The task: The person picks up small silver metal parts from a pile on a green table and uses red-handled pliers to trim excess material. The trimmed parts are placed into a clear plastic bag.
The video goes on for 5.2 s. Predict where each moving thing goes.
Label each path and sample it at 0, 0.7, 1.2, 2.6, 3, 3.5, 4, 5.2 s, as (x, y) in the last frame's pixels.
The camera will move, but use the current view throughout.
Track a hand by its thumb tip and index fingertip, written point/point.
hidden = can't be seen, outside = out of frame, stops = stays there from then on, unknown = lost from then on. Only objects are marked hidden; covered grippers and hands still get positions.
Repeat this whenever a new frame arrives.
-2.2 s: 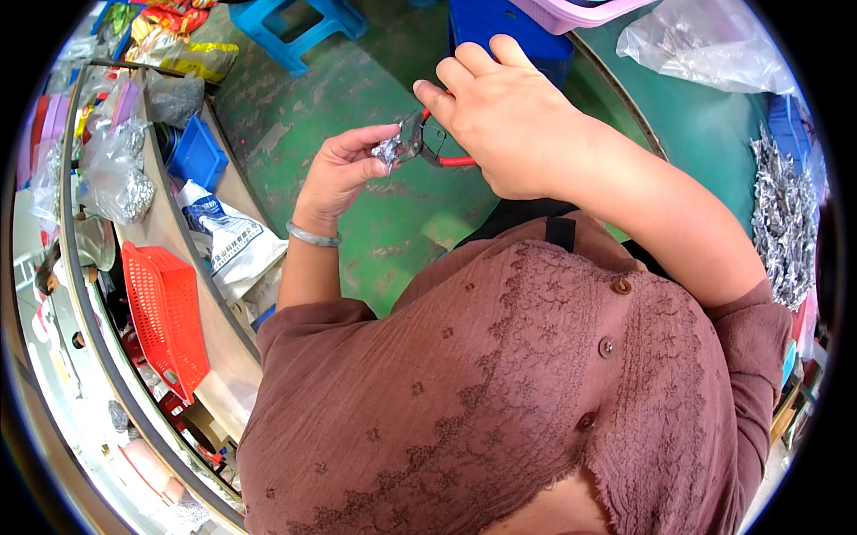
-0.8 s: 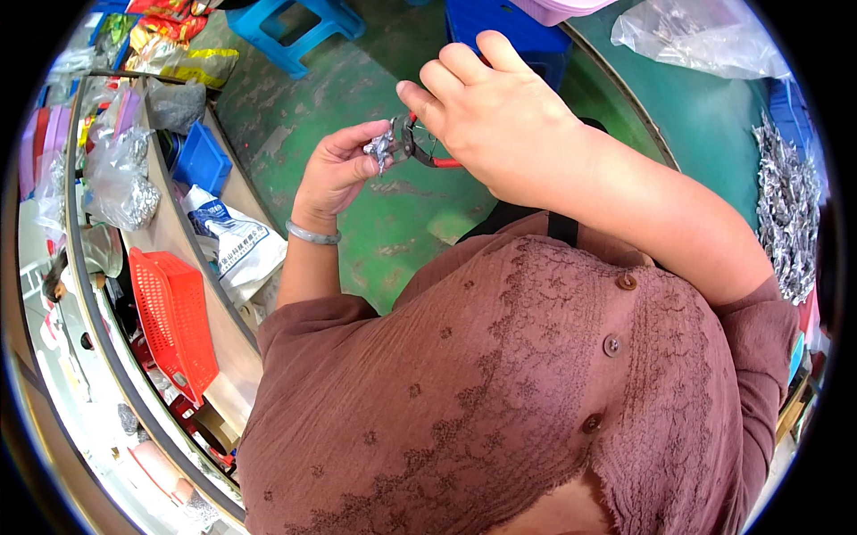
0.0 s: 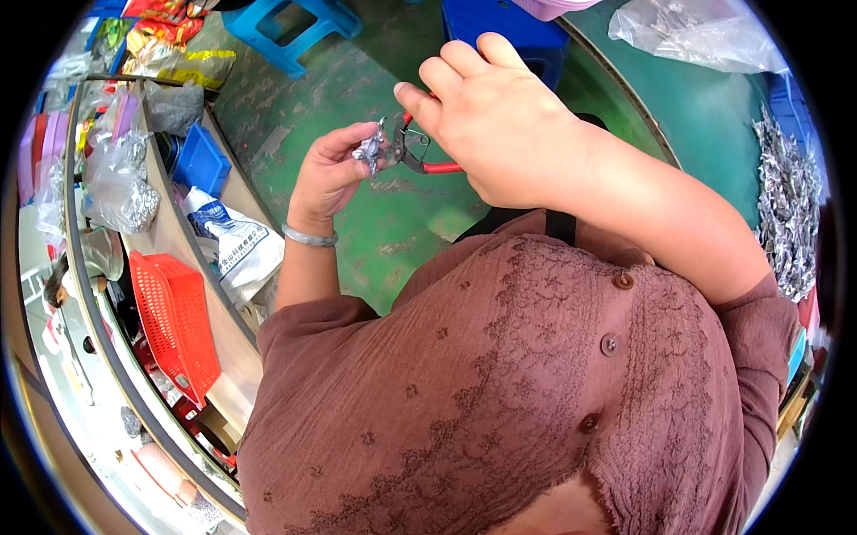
red-handled pliers: (414, 144) (407, 143) (416, 134) (421, 136) (422, 138) (484, 112) (713, 181) (745, 362)
small silver horned metal part: (370, 150) (371, 146) (372, 140) (373, 136) (368, 135) (334, 124) (417, 119) (765, 185)
left hand: (363, 172)/(371, 126) (365, 170)/(375, 126) (366, 165)/(372, 121) (364, 159)/(372, 115) (360, 156)/(364, 112) (338, 151)/(321, 75) (415, 129)/(425, 93) (761, 199)/(768, 177)
right hand: (478, 130)/(418, 85) (454, 127)/(411, 89) (484, 124)/(422, 78) (488, 147)/(442, 92) (491, 147)/(442, 91) (549, 141)/(506, 68) (708, 227)/(722, 164) (763, 346)/(773, 351)

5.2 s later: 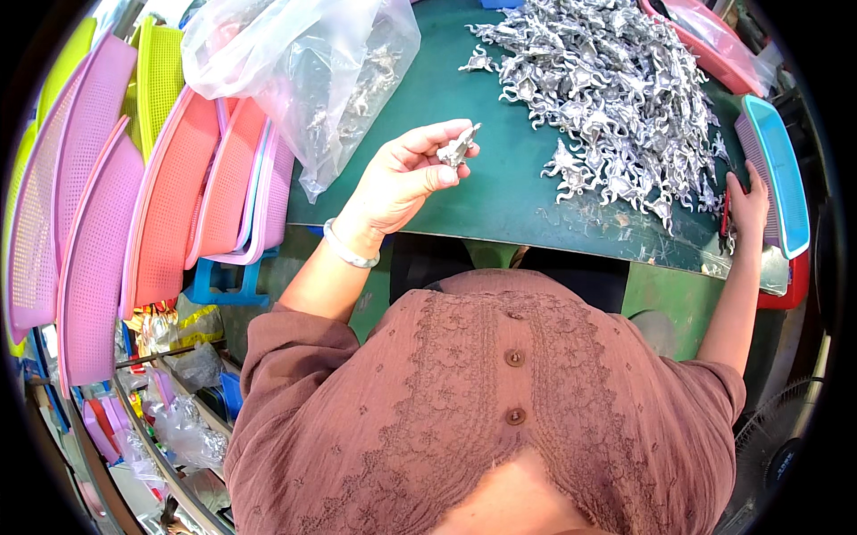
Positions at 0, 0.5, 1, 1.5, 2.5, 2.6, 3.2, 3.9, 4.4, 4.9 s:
red-handled pliers: (730, 211) (734, 205) (740, 195) (740, 195) (740, 195) (740, 195) (731, 193) (748, 201) (780, 198) (483, 136)
small silver horned metal part: (457, 148) (444, 142) (428, 141) (410, 158) (407, 163) (409, 167) (419, 168) (366, 212) (352, 225) (383, 171)
left hand: (453, 176)/(465, 126) (445, 167)/(449, 118) (443, 166)/(423, 108) (433, 175)/(391, 123) (426, 174)/(388, 130) (426, 177)/(394, 132) (422, 178)/(413, 136) (368, 225)/(364, 181) (352, 237)/(352, 198) (373, 191)/(383, 134)
right hand: (732, 173)/(748, 159) (724, 140)/(732, 119) (688, 142)/(689, 119) (669, 148)/(668, 123) (673, 153)/(672, 127) (685, 152)/(685, 128) (729, 181)/(746, 186) (745, 183)/(749, 186) (785, 197)/(788, 196) (541, 134)/(537, 116)

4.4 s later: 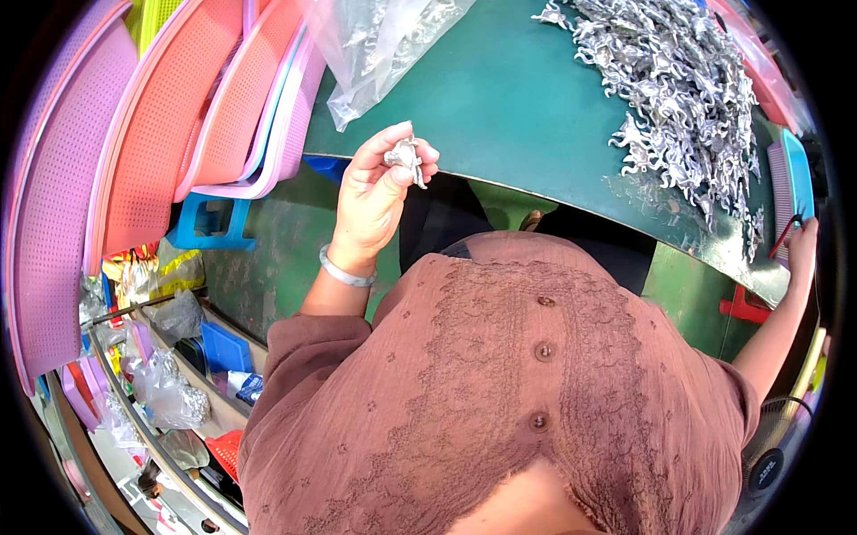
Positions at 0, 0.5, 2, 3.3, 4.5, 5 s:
red-handled pliers: (795, 225) (630, 89) (285, 250) (233, 316) (228, 324) (225, 331)
small silver horned metal part: (406, 158) (491, 92) (276, 263) (234, 319) (229, 326) (229, 326)
left hand: (405, 173)/(408, 126) (477, 113)/(496, 51) (279, 276)/(271, 234) (237, 334)/(232, 302) (231, 338)/(221, 306) (229, 338)/(219, 308)
right hand: (799, 225)/(801, 225) (657, 106)/(652, 87) (324, 203)/(282, 184) (247, 288)/(223, 275) (238, 296)/(226, 287) (239, 304)/(227, 296)

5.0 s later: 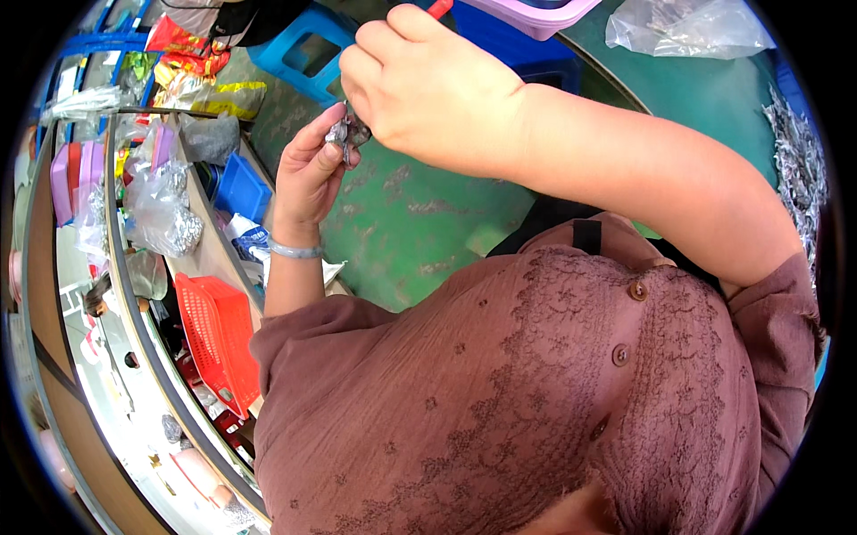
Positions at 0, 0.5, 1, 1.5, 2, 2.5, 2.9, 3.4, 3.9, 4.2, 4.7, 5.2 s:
red-handled pliers: (362, 127) (365, 114) (362, 118) (389, 120) (390, 120) (393, 117) (393, 111) (415, 98) (550, 121) (807, 225) hidden hidden
small silver horned metal part: (340, 134) (344, 126) (343, 128) (345, 133) (340, 130) (340, 123) (341, 116) (344, 112) (404, 101) (618, 105) (775, 171) (776, 144)
left hand: (334, 147)/(340, 106) (336, 140)/(344, 103) (334, 143)/(343, 105) (337, 146)/(346, 105) (335, 148)/(343, 108) (335, 140)/(344, 100) (338, 130)/(347, 94) (336, 124)/(341, 102) (392, 103)/(409, 78) (609, 103)/(631, 80) (770, 175)/(783, 154) (771, 152)/(781, 124)
right hand: (412, 106)/(397, 87) (410, 97)/(398, 77) (407, 98)/(394, 77) (432, 109)/(414, 89) (444, 115)/(426, 91) (444, 124)/(428, 97) (443, 119)/(428, 89) (471, 99)/(449, 70) (597, 146)/(598, 95) (772, 224)/(791, 178) unknown

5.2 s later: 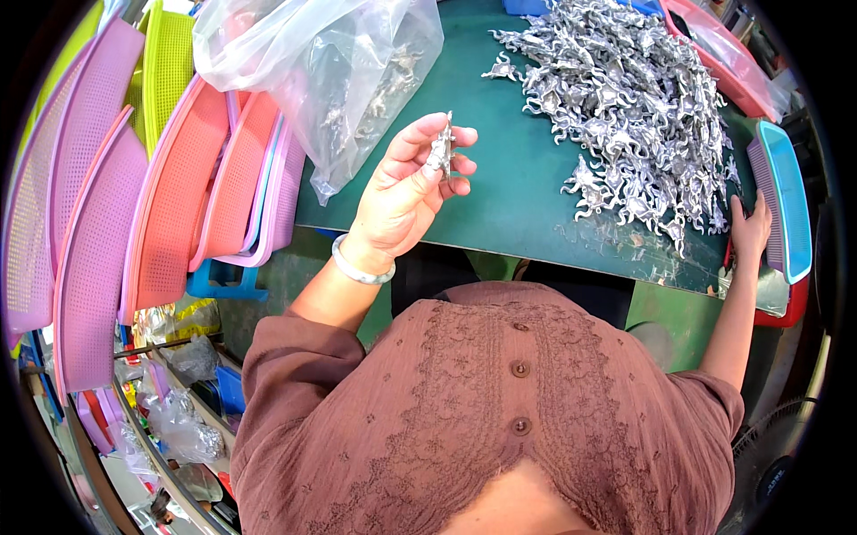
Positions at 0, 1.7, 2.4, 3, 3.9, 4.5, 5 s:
small silver horned metal part: (442, 150) (453, 121) (450, 122) (453, 100) hidden hidden hidden
left hand: (435, 170)/(439, 115) (422, 115)/(471, 102) (417, 115)/(467, 101) (442, 114)/(465, 71) outside (481, 132)/(485, 107) (555, 96)/(559, 84)
right hand: (736, 196)/(759, 186) (691, 177)/(696, 147) unknown

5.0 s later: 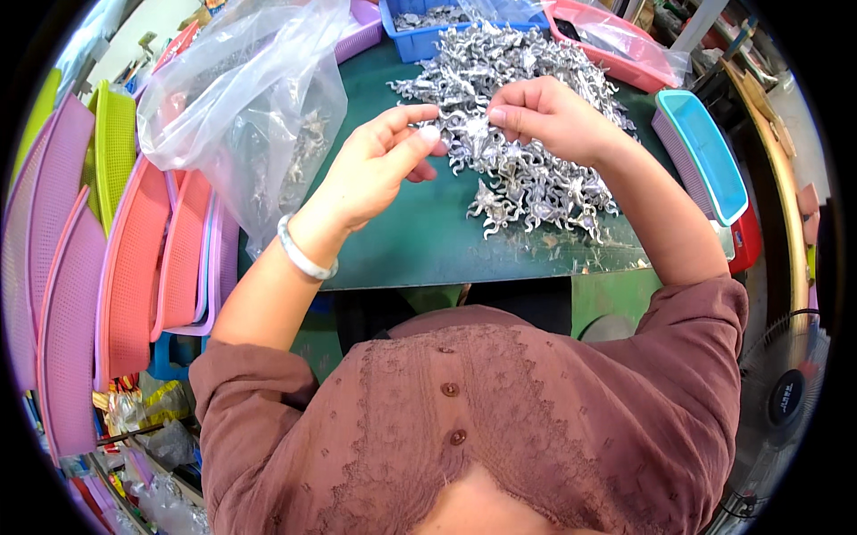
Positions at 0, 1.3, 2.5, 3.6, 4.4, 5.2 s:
small silver horned metal part: (471, 132) (465, 209) (460, 208) (455, 211) stops
left hand: (432, 133)/(440, 121) (438, 190)/(447, 201) (421, 194)/(441, 194) (417, 194)/(438, 196) (416, 191)/(437, 195) (420, 197)/(432, 202)
right hand: (491, 116)/(496, 130) (492, 188)/(486, 205) (485, 185)/(485, 201) (481, 187)/(480, 205) stops

